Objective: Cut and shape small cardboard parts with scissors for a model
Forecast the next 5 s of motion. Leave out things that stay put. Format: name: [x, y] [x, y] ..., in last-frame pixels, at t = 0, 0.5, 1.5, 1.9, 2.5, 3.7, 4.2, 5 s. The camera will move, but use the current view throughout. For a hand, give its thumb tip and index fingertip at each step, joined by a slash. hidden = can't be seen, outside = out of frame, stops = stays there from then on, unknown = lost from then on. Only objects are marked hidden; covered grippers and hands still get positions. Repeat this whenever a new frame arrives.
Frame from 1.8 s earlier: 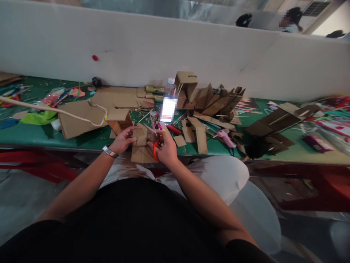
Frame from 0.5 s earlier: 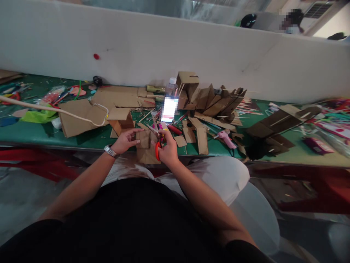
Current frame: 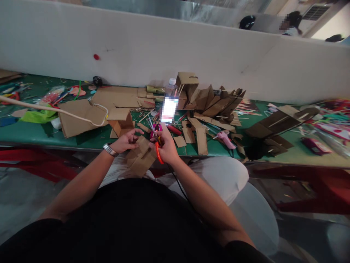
scissors with orange and yellow handles: [156, 140] [155, 145] [158, 139] [158, 139] [158, 139] [155, 145] [143, 161] [163, 140]
flat creased cardboard pieces: [141, 156] [140, 156] [142, 147] [142, 147] [142, 149] [143, 155] [138, 140] [134, 146]
left hand: [140, 147]/[144, 134] [139, 148]/[144, 137] [139, 141]/[141, 133] [139, 141]/[140, 133] [140, 143]/[141, 136] [132, 140]/[145, 153] unknown
right hand: [149, 145]/[153, 137] [148, 147]/[150, 140] [152, 142]/[154, 134] [152, 142]/[153, 134] [152, 143]/[154, 134] [155, 149]/[151, 144] [145, 162]/[138, 159] [154, 138]/[156, 140]

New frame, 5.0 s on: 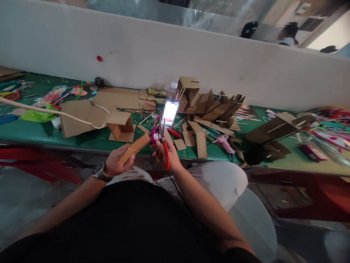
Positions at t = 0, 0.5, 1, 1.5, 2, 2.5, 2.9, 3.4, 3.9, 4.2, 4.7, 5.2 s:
scissors with orange and yellow handles: [164, 143] [159, 147] [159, 147] [160, 147] [159, 147] [159, 147] [166, 142] [166, 144] [163, 146] [159, 147] [158, 150] [166, 150]
flat creased cardboard pieces: [135, 148] [136, 178] [138, 171] [140, 168] [139, 167] [139, 164] [141, 145] [137, 137] [142, 140] [137, 135] [144, 137] [146, 135]
left hand: [134, 158]/[136, 156] [132, 157]/[139, 158] [138, 152]/[143, 143] [139, 152]/[142, 147] [139, 152]/[142, 147] [145, 150]/[145, 146] [134, 139]/[131, 135] [133, 142]/[129, 138] [127, 144]/[129, 142] [129, 144]/[128, 142] [141, 153]/[129, 151] [143, 151]/[131, 153]
right hand: [155, 141]/[156, 143] [149, 152]/[153, 148] [148, 157]/[153, 148] [149, 157]/[153, 147] [148, 157]/[153, 147] [149, 152]/[153, 147] [155, 143]/[159, 140] [155, 143]/[160, 140] [152, 145]/[155, 144] [149, 149]/[152, 146] [140, 163]/[151, 149] [148, 150]/[156, 141]

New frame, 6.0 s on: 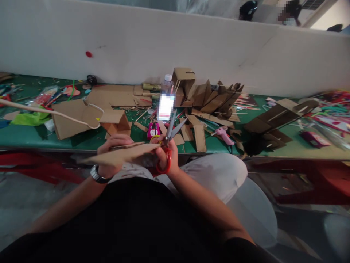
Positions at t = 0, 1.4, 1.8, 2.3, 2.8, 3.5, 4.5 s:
scissors with orange and yellow handles: [167, 142] [156, 145] [160, 143] [157, 143] [158, 143] [158, 143] [155, 146]
flat creased cardboard pieces: [123, 154] [128, 172] [139, 170] [142, 170] [141, 169] [140, 166] [138, 169]
left hand: [128, 152]/[131, 144] [123, 163]/[137, 151] [131, 159]/[143, 158] [134, 161]/[144, 160] [133, 158]/[141, 159] [131, 155]/[132, 140] [133, 164]/[135, 149]
right hand: [153, 150]/[157, 142] [152, 155]/[148, 147] [149, 152]/[152, 142] [144, 156]/[151, 144] [143, 154]/[151, 145] [143, 154]/[151, 144] [141, 161]/[147, 150]

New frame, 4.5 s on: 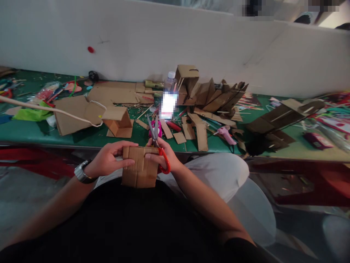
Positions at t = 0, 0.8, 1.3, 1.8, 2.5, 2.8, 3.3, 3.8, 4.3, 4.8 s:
scissors with orange and yellow handles: [157, 144] [168, 140] [148, 157] [148, 157] [150, 155] [150, 153] [150, 153] [149, 152] [150, 151] [164, 145]
flat creased cardboard pieces: [140, 167] [133, 147] [128, 137] [129, 138] [131, 136] [131, 133] [133, 132] [133, 128] [135, 128] [129, 124]
left hand: [135, 162]/[137, 146] [125, 139]/[123, 131] [120, 133]/[113, 127] [122, 134]/[115, 127] [123, 132]/[117, 126] [122, 131]/[116, 126] [128, 138]/[123, 131] [127, 136]/[122, 127] [126, 139]/[125, 127] [122, 133]/[119, 125]
right hand: [143, 159]/[149, 148] [160, 140]/[157, 138] [144, 150]/[143, 162] [144, 149]/[145, 162] [146, 147]/[147, 159] [148, 147]/[147, 158] [146, 147]/[145, 157] [145, 147]/[144, 157] [146, 146]/[144, 156] [155, 140]/[158, 146]

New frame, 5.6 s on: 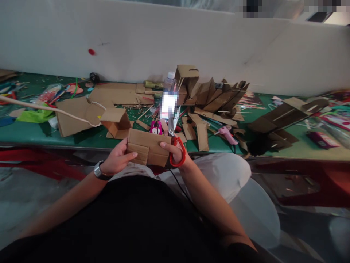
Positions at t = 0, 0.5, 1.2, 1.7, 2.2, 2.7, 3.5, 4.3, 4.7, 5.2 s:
scissors with orange and yellow handles: [173, 138] [172, 141] [161, 141] [166, 139] [150, 152] [148, 151] [147, 152] [148, 148] [150, 147] [151, 146]
flat creased cardboard pieces: [148, 148] [150, 152] [146, 161] [137, 139] [131, 136] [127, 136] [125, 134] [127, 127] [135, 129] [135, 130]
small folded cardboard box: [116, 122] [116, 122] [116, 122] [116, 122] [116, 122] [116, 122] [116, 122] [107, 114] [111, 122] [111, 122]
left hand: [139, 153]/[139, 136] [138, 156]/[142, 141] [138, 167]/[150, 151] [130, 145]/[130, 132] [123, 140]/[121, 136] [118, 137]/[118, 133] [118, 137]/[118, 131] [123, 134]/[116, 119] [132, 138]/[123, 124] [129, 137]/[120, 121]
right hand: [161, 143]/[166, 137] [162, 145]/[164, 140] [155, 151]/[153, 143] [155, 141]/[162, 134] [148, 158]/[146, 145] [150, 149]/[144, 150] [150, 154]/[144, 151] [149, 150]/[145, 146] [148, 152]/[143, 141] [150, 153]/[143, 142]

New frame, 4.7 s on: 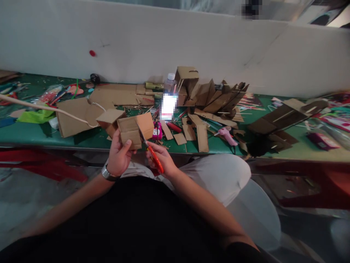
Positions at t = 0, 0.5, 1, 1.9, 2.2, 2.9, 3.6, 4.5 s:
flat creased cardboard pieces: [135, 130] [134, 131] [135, 131] [140, 132] [141, 132] [141, 131] [144, 133] [146, 135]
left hand: [132, 139]/[123, 125] [129, 138]/[120, 122] [131, 143]/[119, 121] [134, 143]/[120, 126] [136, 143]/[122, 125] [138, 141]/[128, 124] [140, 142]/[129, 125] [143, 145]/[131, 127]
right hand: [147, 152]/[143, 142] [150, 154]/[143, 143] [149, 151]/[142, 143] [148, 152]/[143, 145] [147, 151]/[145, 145] [145, 145]/[143, 143] [145, 144]/[146, 146] [147, 142]/[148, 147]

